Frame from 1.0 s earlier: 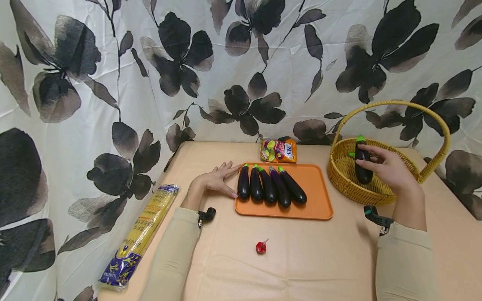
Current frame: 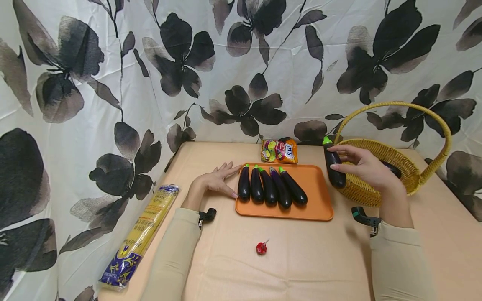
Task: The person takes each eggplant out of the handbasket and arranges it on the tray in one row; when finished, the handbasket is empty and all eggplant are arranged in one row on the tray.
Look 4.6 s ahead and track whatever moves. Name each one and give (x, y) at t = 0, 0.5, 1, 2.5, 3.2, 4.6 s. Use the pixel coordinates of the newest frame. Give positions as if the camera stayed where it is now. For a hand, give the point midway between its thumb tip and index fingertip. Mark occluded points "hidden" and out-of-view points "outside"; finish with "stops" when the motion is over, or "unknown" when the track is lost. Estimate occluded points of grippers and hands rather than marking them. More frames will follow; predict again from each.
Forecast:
dark purple eggplant with green stem: (334, 164) (323, 168) (315, 175) (307, 187) stops
dark purple eggplant with green stem: (386, 166) (386, 166) (386, 166) (386, 166) (386, 166) (373, 173)
right hand: (331, 159) (318, 165) (308, 172) (300, 181) (325, 158) (368, 165)

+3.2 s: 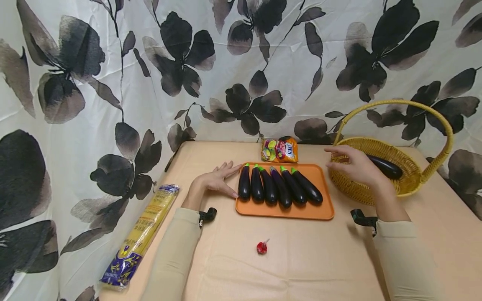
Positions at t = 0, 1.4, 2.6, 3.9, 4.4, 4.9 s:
dark purple eggplant with green stem: (380, 166) (374, 172) (357, 164) (333, 171) (322, 178) (318, 183)
right hand: (326, 157) (369, 164) (350, 155) (326, 166) (316, 172) (311, 177)

